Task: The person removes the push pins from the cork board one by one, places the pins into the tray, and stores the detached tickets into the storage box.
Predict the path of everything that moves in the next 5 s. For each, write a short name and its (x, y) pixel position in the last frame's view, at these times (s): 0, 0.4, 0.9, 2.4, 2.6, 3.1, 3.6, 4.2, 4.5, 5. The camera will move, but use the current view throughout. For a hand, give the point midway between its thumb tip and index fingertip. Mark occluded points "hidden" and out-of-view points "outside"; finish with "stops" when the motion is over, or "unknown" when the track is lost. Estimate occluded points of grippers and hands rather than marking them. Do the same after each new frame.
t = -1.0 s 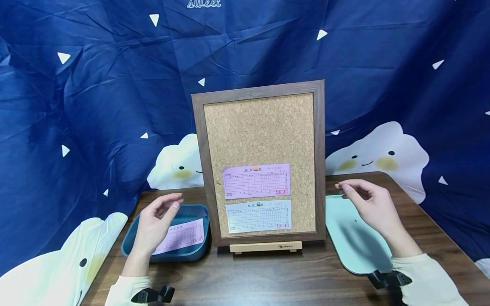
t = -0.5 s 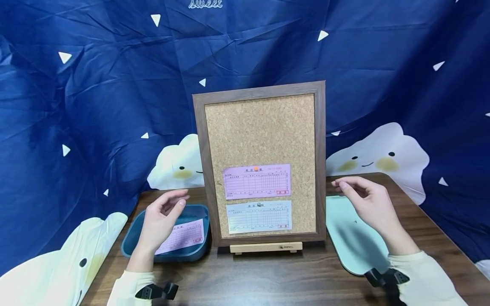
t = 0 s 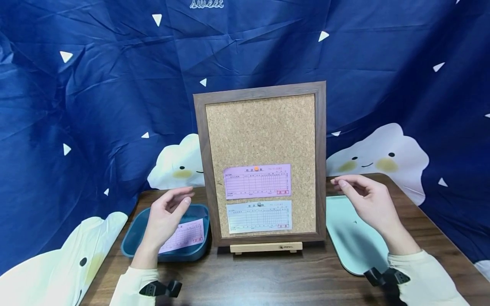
left hand: (196, 194) (198, 190) (201, 187) (213, 182) (212, 181) (217, 180) (220, 179) (225, 176) (228, 174) (231, 174)
right hand: (342, 182) (341, 180) (336, 178) (317, 172) (313, 171) (300, 169) (291, 169) (284, 168) (281, 168) (274, 168)

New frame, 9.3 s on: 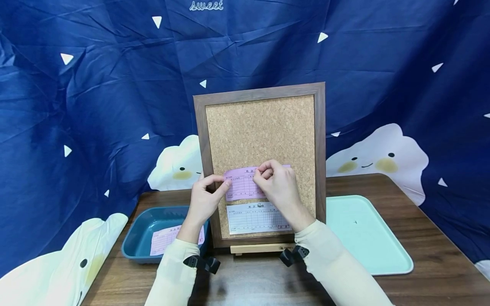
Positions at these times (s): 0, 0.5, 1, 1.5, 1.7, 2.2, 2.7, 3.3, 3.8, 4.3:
pink paper ticket: (256, 184) (256, 184) (256, 183) (257, 183) (257, 183) (256, 183) (253, 183) (250, 183) (246, 184) (240, 186)
left hand: (235, 182) (235, 182) (235, 183) (235, 183) (236, 183) (234, 183) (231, 183) (228, 183) (224, 184) (219, 185)
right hand: (264, 173) (265, 173) (266, 174) (267, 174) (267, 174) (268, 176) (270, 177) (274, 177) stops

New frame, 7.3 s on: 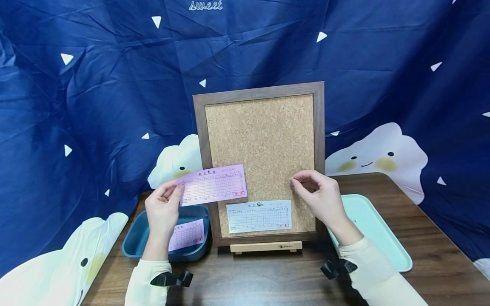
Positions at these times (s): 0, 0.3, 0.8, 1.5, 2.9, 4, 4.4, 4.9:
pink paper ticket: (212, 184) (210, 185) (208, 185) (206, 186) (194, 194) (183, 206) (180, 209) (176, 213)
orange push pin: (292, 179) (294, 179) (299, 179) (308, 179) (328, 185) (342, 195) (344, 198) (347, 201)
left hand: (187, 183) (185, 184) (183, 184) (181, 185) (171, 193) (160, 202) (157, 205) (153, 209)
right hand: (298, 180) (301, 180) (306, 180) (316, 181) (337, 186) (350, 196) (350, 199) (354, 203)

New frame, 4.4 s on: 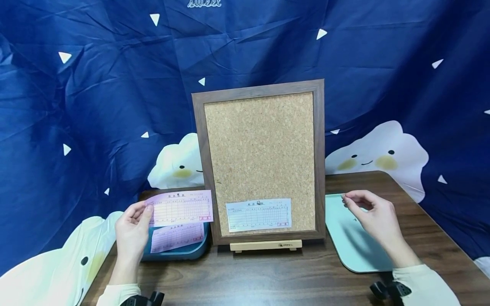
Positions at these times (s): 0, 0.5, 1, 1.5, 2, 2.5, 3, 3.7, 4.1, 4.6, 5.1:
pink paper ticket: (180, 208) (175, 211) (172, 216) (173, 220) (175, 226) (174, 227) (174, 231) (167, 237) stops
orange push pin: (344, 196) (347, 200) (352, 204) (356, 210) (359, 218) (357, 222) (359, 223) (359, 228) stops
left hand: (157, 204) (153, 208) (152, 213) (151, 217) (156, 221) (157, 222) (158, 223) (165, 216) (178, 215) (189, 216) (201, 215)
right hand: (350, 198) (354, 202) (359, 204) (363, 210) (366, 217) (365, 222) (367, 223) (370, 216) (364, 213) (356, 209) (349, 208)

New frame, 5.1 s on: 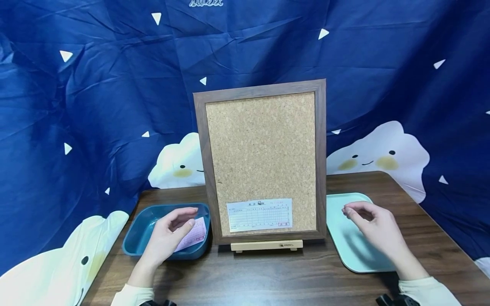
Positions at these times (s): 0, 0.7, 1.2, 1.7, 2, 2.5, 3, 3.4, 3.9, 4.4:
left hand: (201, 215) (213, 213) (217, 212) (223, 210) (226, 208) (231, 207) (233, 208) (236, 209) (238, 213) (240, 216)
right hand: (350, 209) (334, 210) (321, 210) (306, 205) (296, 205) (286, 206) (282, 206) (278, 208) (275, 207) (271, 207)

